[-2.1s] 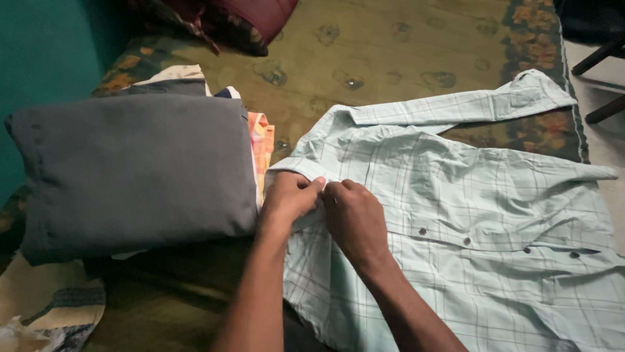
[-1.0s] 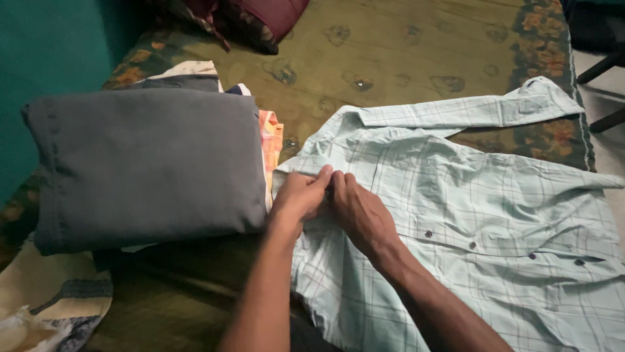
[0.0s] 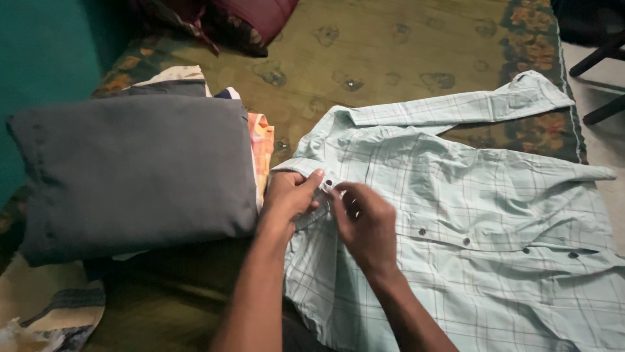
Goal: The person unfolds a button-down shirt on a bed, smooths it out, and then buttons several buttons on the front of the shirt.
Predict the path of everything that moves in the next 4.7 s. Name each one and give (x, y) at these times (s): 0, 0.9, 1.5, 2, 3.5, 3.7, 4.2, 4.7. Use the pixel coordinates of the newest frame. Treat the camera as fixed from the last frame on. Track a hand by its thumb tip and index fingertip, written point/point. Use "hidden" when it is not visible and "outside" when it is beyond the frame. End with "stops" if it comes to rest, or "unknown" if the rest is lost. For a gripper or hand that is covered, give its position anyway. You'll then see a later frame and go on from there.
light mint plaid button-down shirt: (444, 233) (438, 232) (440, 232) (440, 230) (445, 233) (447, 232) (462, 250) (464, 252)
left hand: (322, 171)/(320, 191) (330, 186)/(316, 183) (332, 181)/(328, 190) (330, 182)/(326, 175) (295, 181)/(277, 175) (296, 188)/(276, 179) (529, 268)/(538, 266) (536, 244)/(527, 240)
right hand: (335, 197)/(338, 190) (333, 182)/(331, 189) (345, 180)/(338, 179) (343, 175)/(335, 178) (499, 273)/(491, 243) (578, 279)/(576, 258) (576, 279)/(569, 268) (557, 284)/(545, 264)

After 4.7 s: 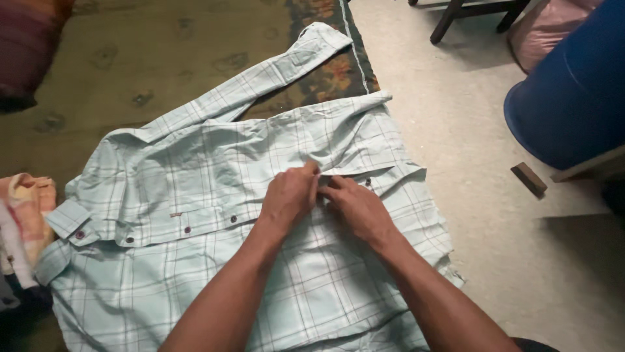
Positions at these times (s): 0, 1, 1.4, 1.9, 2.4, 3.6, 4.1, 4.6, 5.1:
light mint plaid button-down shirt: (254, 212) (255, 215) (255, 219) (256, 218) (258, 219) (262, 222) (259, 220) stops
left hand: (314, 177)/(311, 175) (318, 181)/(316, 188) (320, 188)/(318, 194) (324, 189)/(323, 195) (329, 201)/(323, 190) (322, 194)/(324, 191) (329, 206)/(325, 193) (325, 211)/(321, 193) (321, 203)/(324, 199)
right hand: (335, 204)/(322, 191) (329, 195)/(329, 185) (331, 201)/(327, 192) (333, 196)/(333, 173) (338, 192)/(333, 188) (335, 200)/(330, 190) (348, 176)/(343, 168) (332, 198)/(330, 198) (336, 210)/(346, 210)

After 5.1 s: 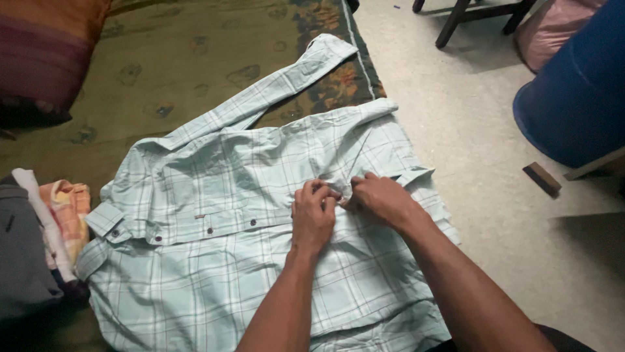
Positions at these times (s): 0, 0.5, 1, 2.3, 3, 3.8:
left hand: (333, 199)/(336, 196) (341, 199)/(332, 193) (340, 199)/(332, 189) (377, 174)/(371, 172) (372, 176)/(367, 176) (374, 180)/(370, 182)
right hand: (348, 207)/(357, 207) (415, 194)/(406, 177) (413, 202)/(395, 203) (388, 191)/(386, 184) (391, 196)/(384, 191) (386, 188)/(386, 180)

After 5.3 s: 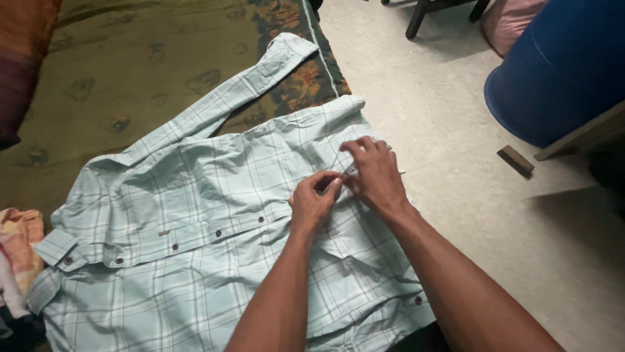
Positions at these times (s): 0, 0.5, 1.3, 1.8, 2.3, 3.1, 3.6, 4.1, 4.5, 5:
light mint plaid button-down shirt: (239, 224) (238, 222) (239, 222) (238, 222) (241, 219) (231, 215) (227, 211) (240, 201) (251, 195) (259, 198)
left hand: (340, 183)/(338, 177) (338, 181)/(336, 177) (335, 189)/(336, 182) (333, 185)/(323, 159) (334, 182)/(319, 156) (140, 248)/(98, 225) (84, 189)/(77, 190) (68, 126)/(70, 137) (69, 136)/(65, 143) (72, 139)/(61, 128)
right hand: (348, 178)/(346, 155) (345, 181)/(345, 175) (363, 178)/(362, 176) (389, 171)/(407, 156) (416, 193)/(427, 183) (383, 162)/(409, 159) (388, 110)/(401, 123) (350, 72)/(358, 77) (353, 54)/(359, 57) (354, 58)/(361, 57)

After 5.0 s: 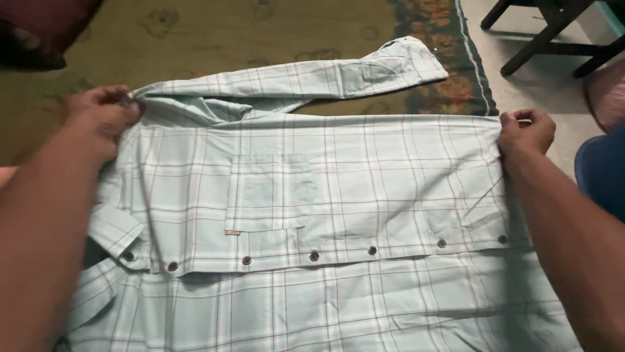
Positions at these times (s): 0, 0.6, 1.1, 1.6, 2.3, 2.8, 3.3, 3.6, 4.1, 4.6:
left hand: (142, 109)/(134, 92) (243, 176)/(238, 138) (244, 173)/(229, 138) (245, 176)/(231, 140) (247, 179)/(234, 144) (255, 196)/(241, 164) (260, 201)/(238, 166) (260, 201)/(236, 168) (261, 202)/(239, 169) (298, 156)/(298, 124)
right hand: (503, 116)/(512, 119) (263, 162)/(277, 127) (400, 165)/(413, 133) (405, 136)/(418, 108) (447, 140)/(466, 118) (279, 183)/(286, 151) (405, 188)/(419, 154) (436, 180)/(451, 149) (483, 165)/(484, 165) (328, 156)/(337, 124)

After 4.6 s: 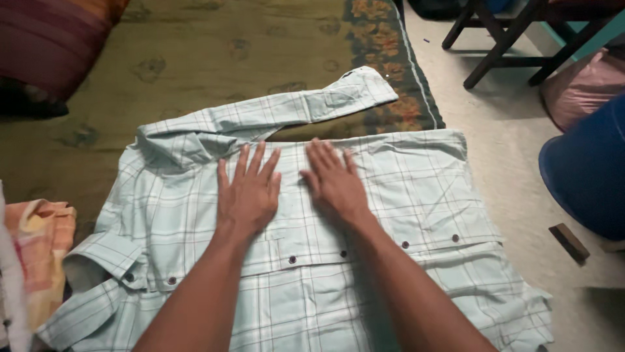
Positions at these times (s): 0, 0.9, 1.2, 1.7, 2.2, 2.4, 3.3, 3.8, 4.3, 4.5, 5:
left hand: (277, 177)/(275, 149) (263, 210)/(262, 189) (247, 301)/(241, 272) (255, 324)/(227, 286) (249, 339)/(216, 299) outside/(227, 303) outside/(188, 337) (253, 338)/(234, 296) (249, 334)/(228, 295) (249, 340)/(235, 306) outside/(279, 311)
right hand: (304, 175)/(310, 146) (441, 183)/(464, 160) (416, 255)/(436, 230) (280, 340)/(291, 293) (456, 296)/(463, 258) (491, 283)/(518, 268) (546, 314)/(549, 299) (346, 341)/(359, 293) (498, 295)/(480, 281) (489, 288)/(509, 265) (381, 311)/(388, 268)

